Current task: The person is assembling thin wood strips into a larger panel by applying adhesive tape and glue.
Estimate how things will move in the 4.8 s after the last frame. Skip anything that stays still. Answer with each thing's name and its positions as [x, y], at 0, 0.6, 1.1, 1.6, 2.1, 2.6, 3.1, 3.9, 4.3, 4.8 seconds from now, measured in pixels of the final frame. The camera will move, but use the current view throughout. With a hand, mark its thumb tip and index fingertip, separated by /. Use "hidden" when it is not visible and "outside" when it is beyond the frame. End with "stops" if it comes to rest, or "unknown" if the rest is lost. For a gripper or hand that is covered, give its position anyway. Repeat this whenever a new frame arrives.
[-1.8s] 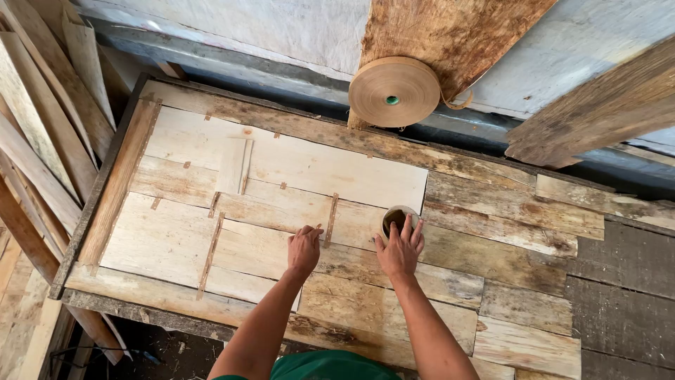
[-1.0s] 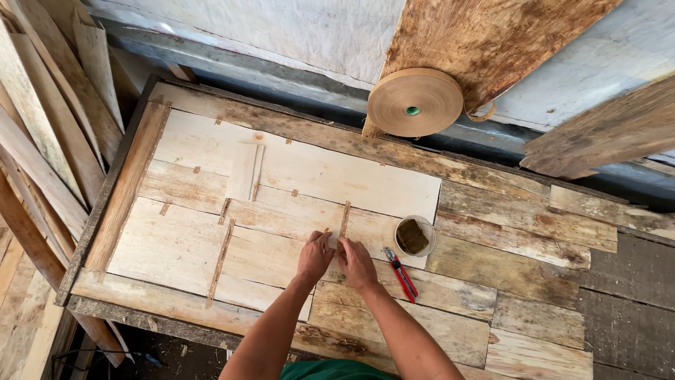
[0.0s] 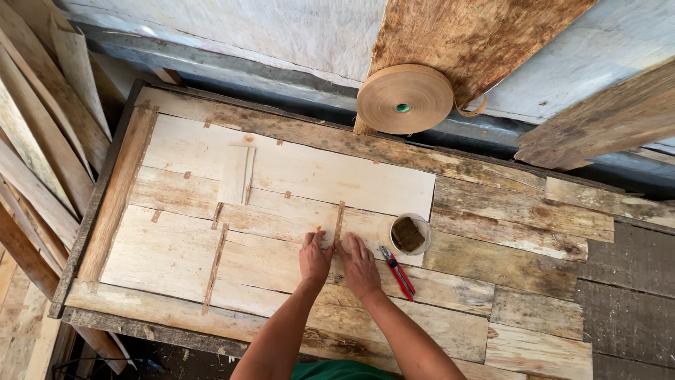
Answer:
right hand: [348, 263]/[338, 240] [345, 267]/[338, 241] [350, 251]/[352, 231] [381, 241]/[403, 225] [346, 265]/[338, 239] [349, 254]/[347, 231] [341, 239]/[351, 232] [340, 251]/[350, 234] [337, 255]/[350, 235] [338, 250]/[353, 231]

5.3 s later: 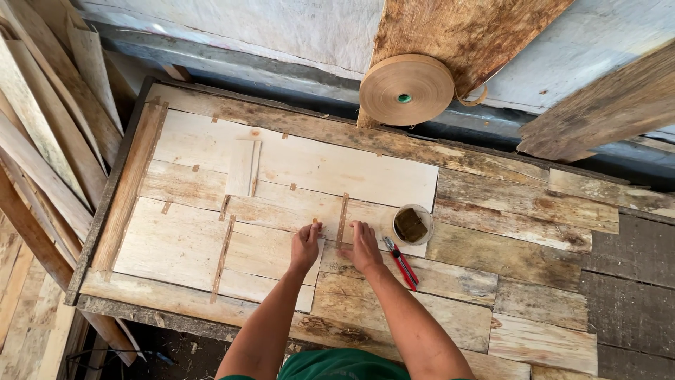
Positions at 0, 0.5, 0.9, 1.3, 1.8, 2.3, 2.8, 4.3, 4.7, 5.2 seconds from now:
red utility knife: [402, 264] [402, 264] [402, 264] [398, 254] [387, 260] [342, 254] [340, 253] [359, 252] [378, 257] [375, 259]
small piece of brown paper tape: [315, 222] [311, 228] hidden hidden hidden hidden hidden hidden hidden [360, 267]
left hand: [316, 224]/[320, 225] [321, 239]/[315, 232] [317, 243]/[311, 241] [318, 259]/[318, 255] [320, 262]/[320, 258] [320, 264]/[320, 261] [318, 265]/[319, 262] [319, 265]/[321, 266] [323, 248]/[321, 247] [366, 271]/[362, 264]
right hand: [337, 254]/[351, 224] [344, 250]/[352, 231] [368, 258]/[372, 247] [395, 267]/[404, 252] [389, 275]/[392, 254] [356, 264]/[344, 245] [361, 264]/[340, 243] [363, 265]/[363, 246] [380, 272]/[386, 252] [367, 269]/[367, 267]

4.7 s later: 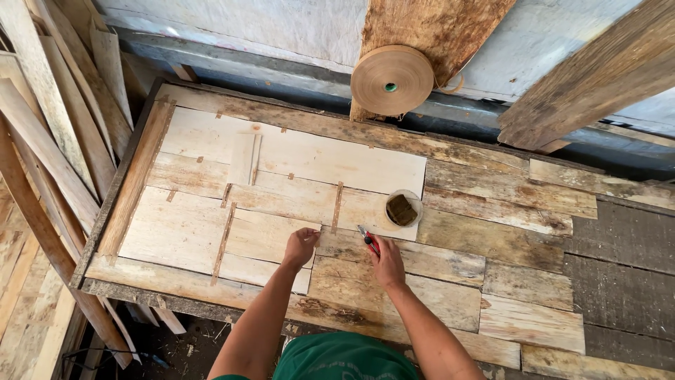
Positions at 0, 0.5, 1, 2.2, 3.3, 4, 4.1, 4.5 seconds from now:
red utility knife: [370, 242] [366, 242] [380, 252] stops
small piece of brown paper tape: hidden [353, 249] [379, 240] hidden hidden [398, 212] [396, 213] [384, 228]
left hand: [318, 234]/[317, 234] [358, 253]/[355, 248] [378, 246]/[375, 248] [394, 212]/[392, 201] [401, 209]/[390, 203] [393, 220]/[387, 215] [390, 221]/[383, 218] [376, 235]/[371, 234]
right hand: [372, 254]/[377, 235] [359, 249]/[359, 248] [387, 237]/[389, 236] [402, 209]/[417, 203] [402, 206]/[412, 210] [408, 201]/[413, 206] [418, 203]/[422, 201] [392, 228]/[396, 221]

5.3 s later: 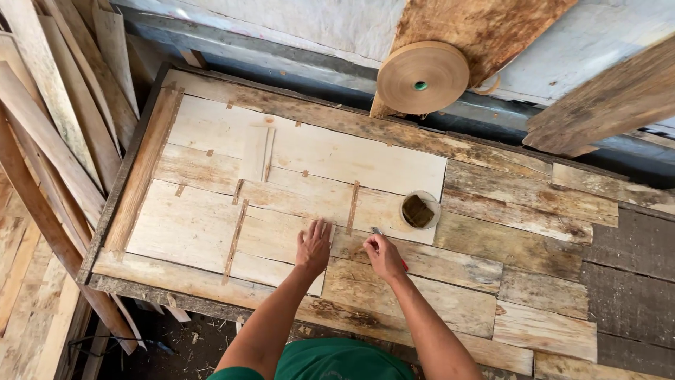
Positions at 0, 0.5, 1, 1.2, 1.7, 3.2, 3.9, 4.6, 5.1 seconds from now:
red utility knife: [394, 254] [394, 254] [394, 254] [394, 254] [394, 254] [342, 244] stops
small piece of brown paper tape: [366, 244] [352, 238] [352, 240] [351, 241] [355, 242] hidden hidden hidden hidden
left hand: [328, 244]/[328, 221] [331, 248]/[335, 226] [330, 246]/[335, 225] [331, 240]/[332, 230] [337, 248]/[334, 246] [331, 247]/[333, 238] [331, 246]/[332, 229] stops
right hand: [364, 243]/[367, 243] [352, 239]/[356, 239] [351, 239]/[356, 240] [351, 242]/[354, 242] [353, 242]/[359, 235] [337, 252]/[347, 240] stops

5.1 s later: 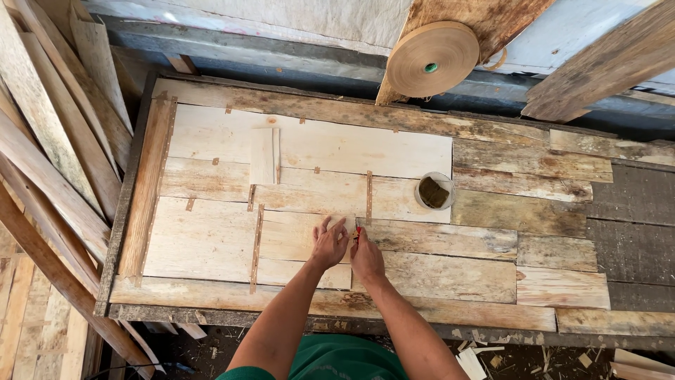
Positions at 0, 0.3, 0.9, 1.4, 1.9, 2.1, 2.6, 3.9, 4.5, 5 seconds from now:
red utility knife: [358, 232] [357, 232] [358, 237] [363, 236] [371, 258] [372, 257] [383, 259] [426, 235] stops
right hand: [355, 245]/[365, 228] [353, 247]/[363, 228] [355, 247]/[364, 230] [358, 244]/[365, 229] [372, 266]/[374, 251] [371, 267]/[371, 250] [375, 265]/[375, 250] [364, 242]/[359, 219] [362, 233]/[363, 223] [356, 230]/[356, 228]

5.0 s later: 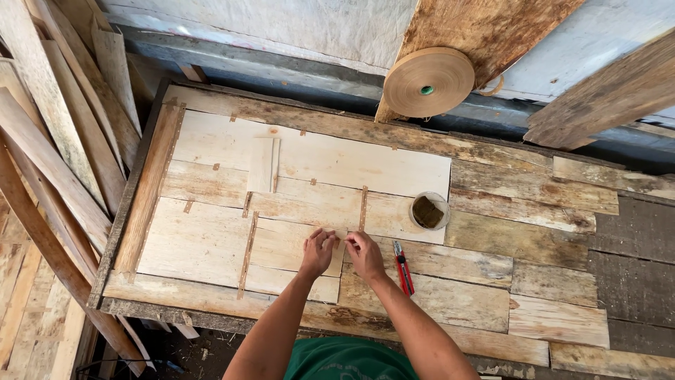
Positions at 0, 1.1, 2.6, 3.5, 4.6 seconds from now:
small piece of brown paper tape: [344, 239] [346, 238] [344, 234] [348, 228] [358, 228]
left hand: [333, 237]/[337, 239] [333, 253]/[338, 241] [331, 257]/[344, 230] [334, 257]/[344, 230] [339, 261]/[346, 233]
right hand: [345, 242]/[345, 240] [349, 230]/[352, 229] [346, 227]/[350, 226] [345, 227]/[356, 219] [350, 230]/[359, 219]

